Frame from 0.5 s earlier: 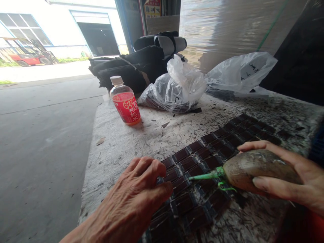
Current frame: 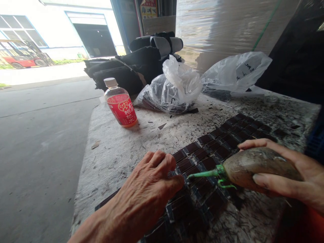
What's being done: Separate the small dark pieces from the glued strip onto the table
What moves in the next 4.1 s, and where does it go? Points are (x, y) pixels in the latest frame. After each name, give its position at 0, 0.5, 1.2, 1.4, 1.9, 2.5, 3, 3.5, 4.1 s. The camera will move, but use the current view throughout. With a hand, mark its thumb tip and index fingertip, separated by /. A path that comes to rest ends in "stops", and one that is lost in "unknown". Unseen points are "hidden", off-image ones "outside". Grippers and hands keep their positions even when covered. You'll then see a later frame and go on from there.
glue squeeze bottle with green nozzle: (256, 169) (257, 166) (268, 162) (270, 161) (272, 160) (274, 159) (282, 153) (287, 150) (292, 149)
left hand: (179, 190)/(180, 196) (173, 178)/(184, 185) (181, 184)/(186, 184) (178, 182)/(188, 184) (185, 176)/(194, 179) (197, 171)/(198, 174) (200, 169)/(199, 173) (194, 168)/(201, 170) (194, 166)/(204, 170)
right hand: (253, 177)/(240, 148) (253, 174)/(241, 147) (264, 168)/(251, 144) (266, 167)/(254, 143) (268, 165)/(256, 144) (271, 164)/(258, 142) (278, 155)/(266, 139) (285, 152)/(269, 137) (289, 151)/(273, 138)

